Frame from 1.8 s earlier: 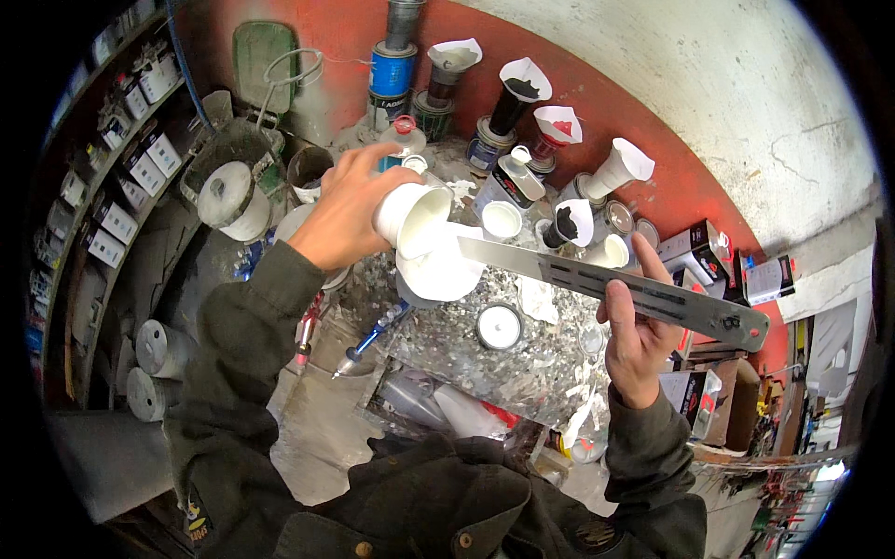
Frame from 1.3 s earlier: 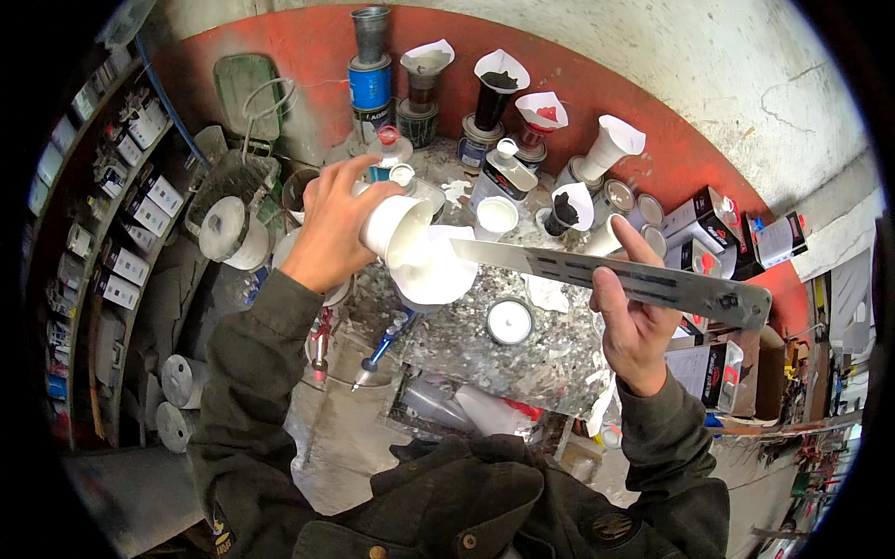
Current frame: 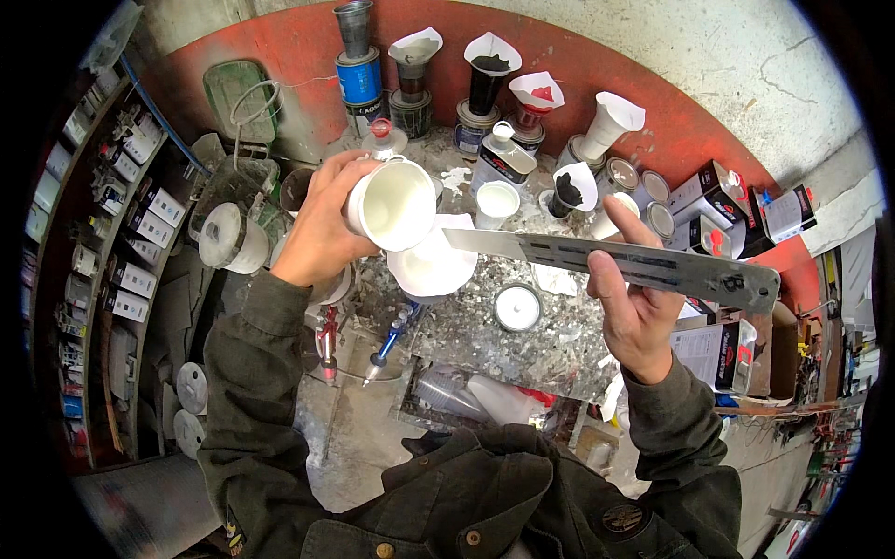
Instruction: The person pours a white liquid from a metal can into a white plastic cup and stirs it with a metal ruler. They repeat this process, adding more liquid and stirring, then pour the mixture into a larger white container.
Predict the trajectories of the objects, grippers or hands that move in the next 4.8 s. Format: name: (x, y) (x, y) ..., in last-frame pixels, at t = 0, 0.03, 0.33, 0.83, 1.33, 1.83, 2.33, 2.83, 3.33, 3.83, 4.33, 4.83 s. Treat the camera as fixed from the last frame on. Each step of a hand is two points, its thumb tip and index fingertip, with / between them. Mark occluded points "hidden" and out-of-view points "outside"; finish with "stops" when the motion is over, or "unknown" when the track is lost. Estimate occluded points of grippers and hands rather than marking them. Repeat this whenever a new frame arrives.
white plastic mixing cup: (392, 205) (391, 205) (392, 207) (393, 209) (397, 213) (400, 223) (388, 206) (428, 211) (425, 208) (402, 187) (348, 225) (515, 363)
metal mixing ruler: (610, 263) (610, 263) (610, 263) (609, 264) (609, 264) (613, 263) (615, 269) (616, 273) (617, 277) (609, 269) (577, 240) (542, 239)
left hand: (378, 245)/(383, 169) (378, 245)/(383, 169) (381, 244)/(385, 170) (382, 242)/(388, 170) (385, 238)/(394, 176) (377, 234)/(397, 188) (373, 224)/(412, 202) (408, 224)/(442, 236) (407, 219)/(441, 232) (377, 205)/(425, 188) (350, 267)/(335, 206) (507, 388)/(487, 353)
right hand: (587, 265)/(599, 217) (587, 265)/(599, 218) (589, 266)/(597, 220) (588, 267)/(599, 218) (587, 266)/(598, 218) (587, 266)/(594, 223) (572, 271)/(576, 222) (558, 271)/(563, 216) (562, 275)/(569, 219) (561, 270)/(568, 215) (591, 230)/(592, 207) (576, 231)/(562, 216)

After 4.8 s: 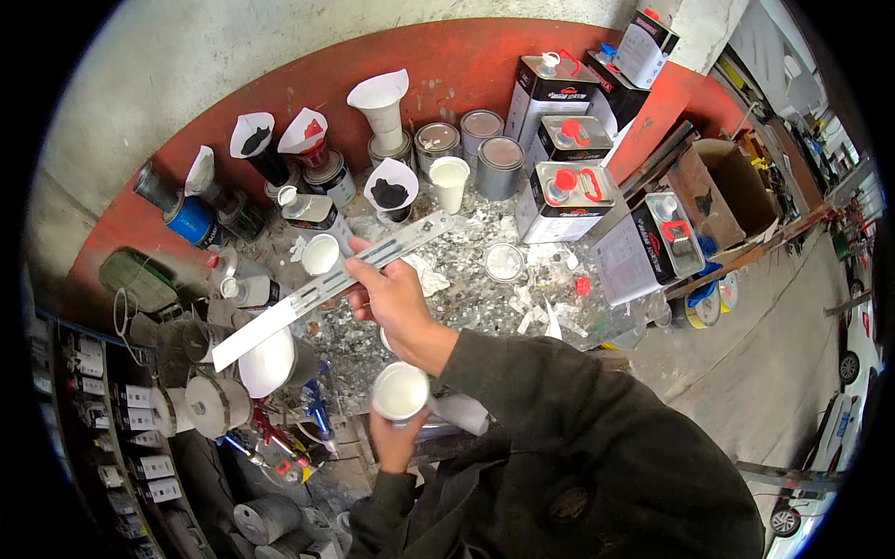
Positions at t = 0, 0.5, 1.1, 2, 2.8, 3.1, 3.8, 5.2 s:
white plastic mixing cup: (400, 394) (553, 269) (561, 258) stops
metal mixing ruler: (333, 286) (428, 232) (631, 226) (562, 197) (562, 194) (560, 196) (560, 198) (564, 190)
left hand: (425, 411)/(394, 388) (550, 293)/(523, 265) (565, 287)/(536, 254) (543, 304)/(503, 271) (468, 375)/(456, 350) (469, 384)/(454, 358) (418, 386)/(450, 356) (325, 418)/(346, 425)
right hand: (349, 262)/(350, 247) (482, 197)/(471, 188) (628, 224)/(624, 207) (572, 194)/(575, 166) (553, 185)/(574, 149) (554, 182)/(567, 163) (572, 162)/(592, 138) (331, 362)/(309, 345)

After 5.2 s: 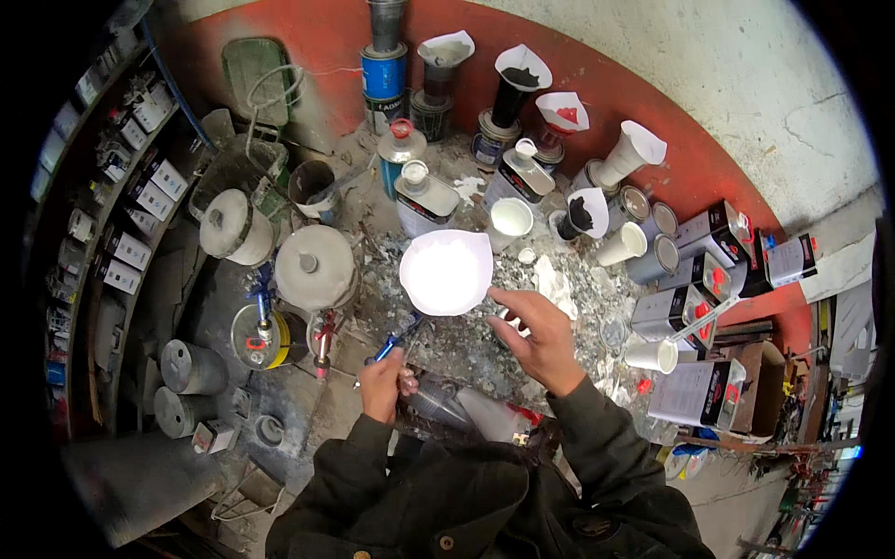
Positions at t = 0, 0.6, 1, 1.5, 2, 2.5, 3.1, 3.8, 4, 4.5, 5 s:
white paper cone strainer: (446, 273) (455, 251) (474, 216) (510, 187) (503, 193) (496, 205) (500, 207) (442, 268) (513, 264) (686, 356) (676, 356)
round gray spray gun cup lid: (515, 323) (515, 323) (515, 323) (515, 323) (515, 323) (521, 327) (500, 340) (490, 350) (470, 369) (498, 374) (573, 370)
left hand: (398, 352)/(409, 370) (382, 352)/(391, 348) (389, 350)/(384, 338) (399, 352)/(389, 338) (513, 364)/(500, 315) (522, 353)/(509, 303) (502, 365)/(483, 314) (483, 375)/(466, 338) (480, 389)/(466, 336) (489, 400)/(478, 345) (559, 411)/(544, 329)
right hand: (496, 322)/(495, 294) (492, 299)/(496, 289) (536, 281)/(543, 269) (577, 269)/(588, 254) (571, 274)/(582, 257) (563, 278)/(570, 261) (560, 283)/(572, 267) (470, 314)/(476, 311) (525, 326)/(531, 320) (664, 385)/(675, 380) (598, 383)/(558, 350)

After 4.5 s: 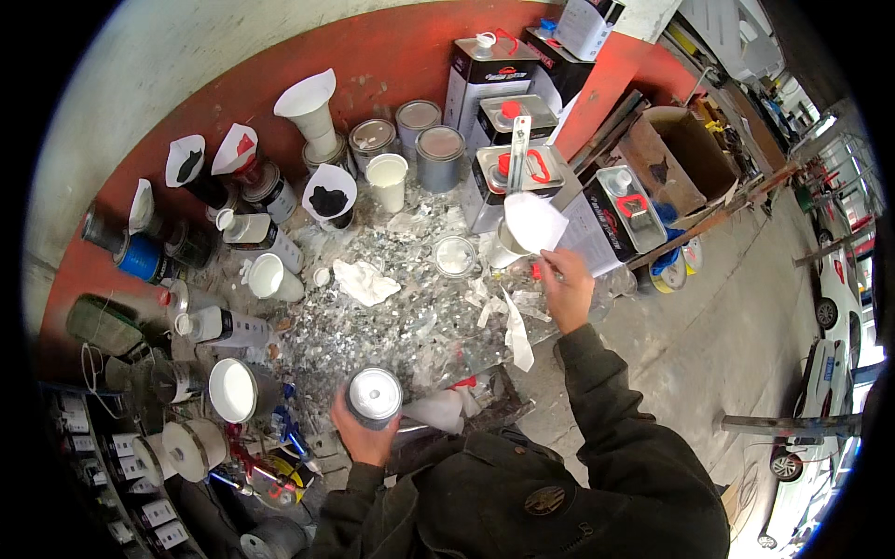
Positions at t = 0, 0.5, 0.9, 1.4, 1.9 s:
round gray spray gun cup lid: (375, 395) (227, 431) hidden (151, 506) (171, 485)
left hand: (395, 416)/(341, 388) (417, 404)/(330, 360) (385, 440)/(277, 388) (322, 426)/(273, 429) (322, 403)/(293, 398)
right hand: (542, 265)/(548, 251) (419, 360)/(386, 345) (314, 416)/(274, 348) (276, 392)/(209, 385) (273, 408)/(207, 365)

